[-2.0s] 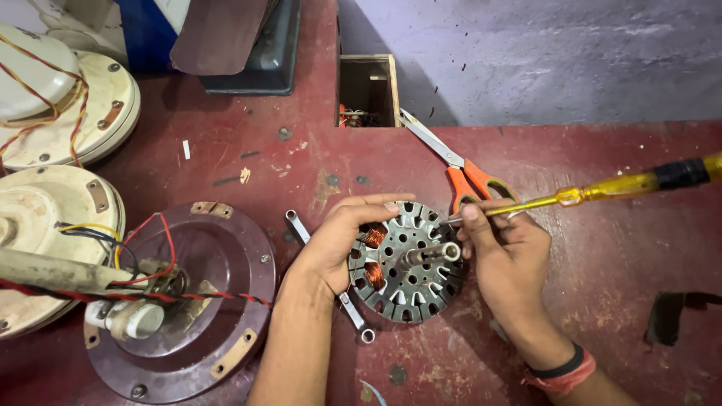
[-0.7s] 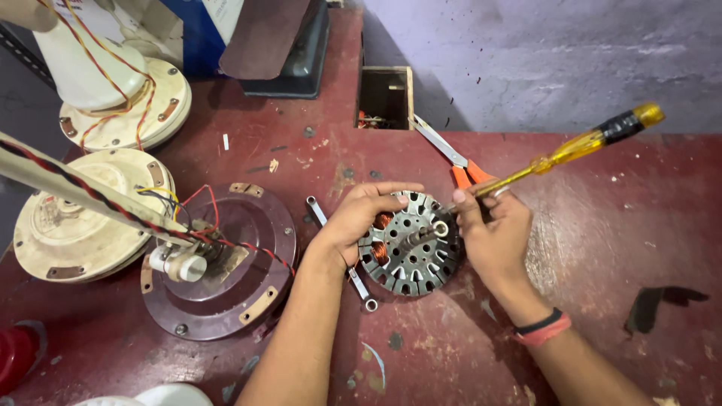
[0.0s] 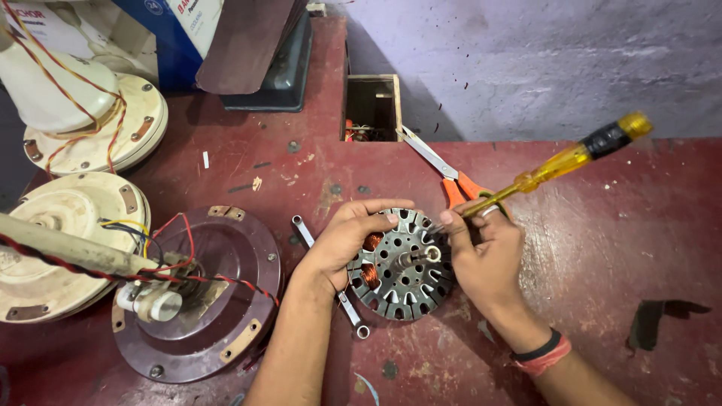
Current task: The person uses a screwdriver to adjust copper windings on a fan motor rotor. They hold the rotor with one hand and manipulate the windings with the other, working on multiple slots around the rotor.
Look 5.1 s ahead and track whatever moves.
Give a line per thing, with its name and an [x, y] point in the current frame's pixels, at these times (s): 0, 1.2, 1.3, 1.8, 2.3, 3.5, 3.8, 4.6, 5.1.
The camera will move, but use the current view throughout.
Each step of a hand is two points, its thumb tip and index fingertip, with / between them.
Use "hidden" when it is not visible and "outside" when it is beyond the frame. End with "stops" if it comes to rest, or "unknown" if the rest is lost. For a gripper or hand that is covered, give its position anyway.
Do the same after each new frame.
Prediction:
yellow-handled screwdriver: [530, 180] [535, 178] [534, 179] [538, 178] [539, 178] [526, 300] [513, 307] stops
right hand: [448, 211]/[452, 216] [449, 211]/[452, 217] [449, 211]/[451, 218] [452, 211]/[451, 219] [454, 209]/[455, 217] [440, 241]/[449, 235] [442, 233]/[449, 233] stops

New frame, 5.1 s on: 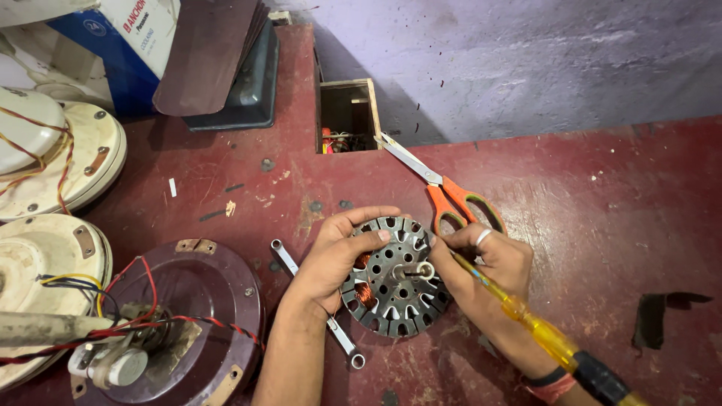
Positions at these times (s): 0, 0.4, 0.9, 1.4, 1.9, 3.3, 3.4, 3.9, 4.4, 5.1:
yellow-handled screwdriver: [517, 310] [519, 311] [523, 299] [568, 223] [536, 152] [496, 149] [490, 147] [488, 150] [483, 153] [478, 155]
right hand: [436, 239]/[444, 241] [442, 236]/[446, 238] [459, 217]/[464, 206] [484, 171]/[474, 160] [442, 182]/[422, 195] [420, 204]/[423, 199] [421, 205]/[424, 197] [422, 206]/[426, 200] [421, 210]/[421, 205] [415, 211]/[420, 208]

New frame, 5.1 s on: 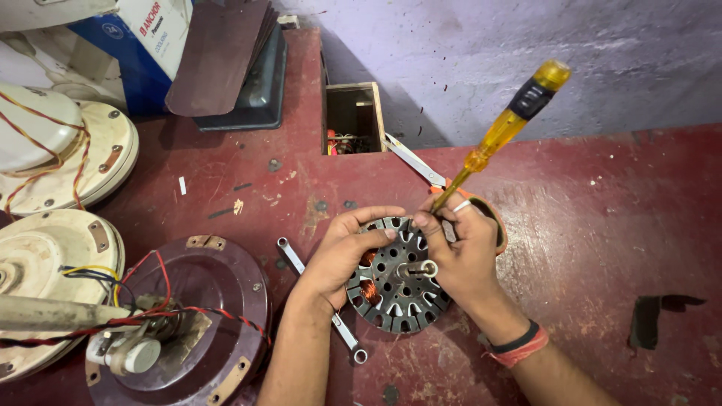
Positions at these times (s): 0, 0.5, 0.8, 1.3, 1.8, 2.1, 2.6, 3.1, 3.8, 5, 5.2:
yellow-handled screwdriver: [479, 158] [491, 172] [488, 173] [497, 182] [501, 171] [504, 185] [499, 174] [494, 178] [510, 197] [503, 322] [499, 323]
right hand: [418, 212]/[422, 209] [420, 214]/[427, 209] [423, 217]/[429, 213] [424, 219]/[428, 215] [429, 215]/[433, 207] [427, 222]/[433, 213] [425, 216]/[430, 209] [425, 217]/[428, 212] [431, 227]/[438, 218] [427, 258]/[439, 252] [427, 256]/[437, 249]

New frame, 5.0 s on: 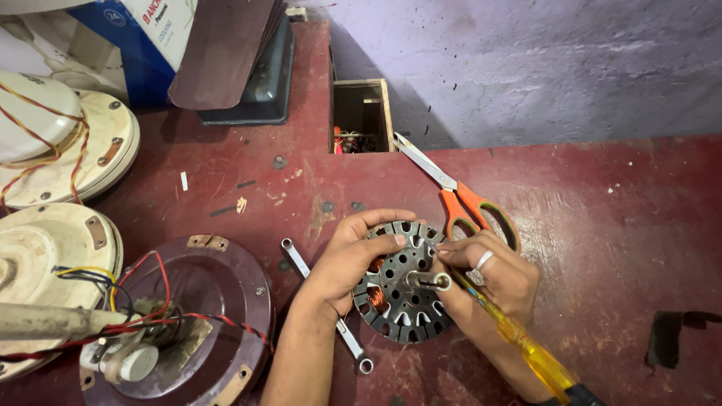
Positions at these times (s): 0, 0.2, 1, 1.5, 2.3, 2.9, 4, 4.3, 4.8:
yellow-handled screwdriver: [513, 333] [510, 333] [517, 323] [512, 312] [513, 316] [514, 314] [512, 323] [513, 321] [507, 330]

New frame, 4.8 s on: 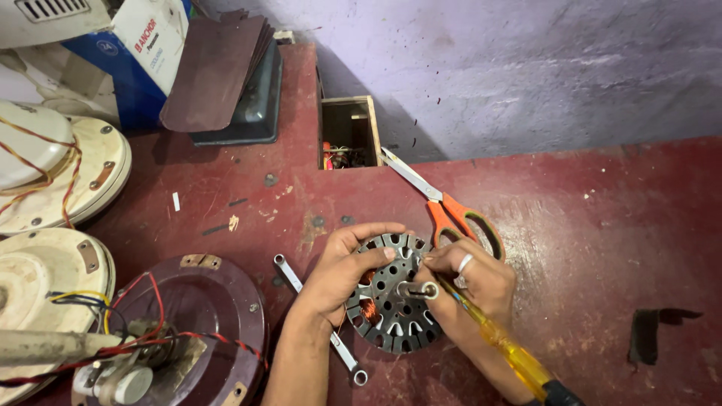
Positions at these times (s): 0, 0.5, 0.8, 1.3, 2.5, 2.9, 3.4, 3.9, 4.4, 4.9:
yellow-handled screwdriver: [496, 335] [495, 323] [495, 323] [496, 320] [504, 316] [500, 327] [500, 325] [499, 316] [499, 314] [496, 320]

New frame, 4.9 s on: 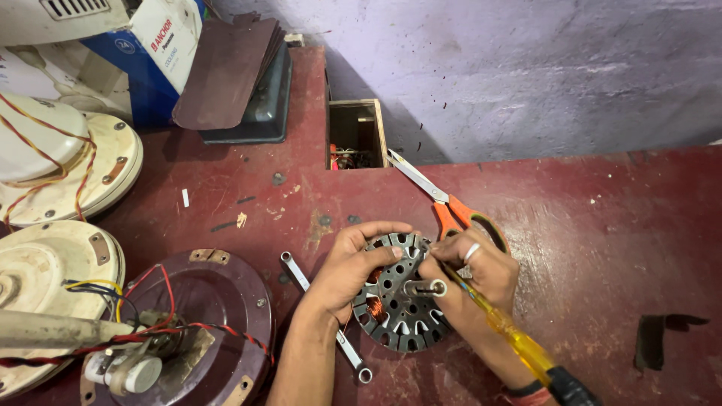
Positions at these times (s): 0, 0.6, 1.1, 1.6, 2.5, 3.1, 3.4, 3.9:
yellow-handled screwdriver: [501, 323] [502, 318] [503, 318] [511, 327] [522, 348] [512, 340] [512, 343] [505, 334]
right hand: [426, 257]/[439, 257] [428, 256]/[439, 256] [427, 255]/[438, 255] [430, 262]/[438, 259] [438, 281]/[448, 276] [427, 276]/[440, 271] [429, 273]/[440, 271] [428, 261]/[435, 261]

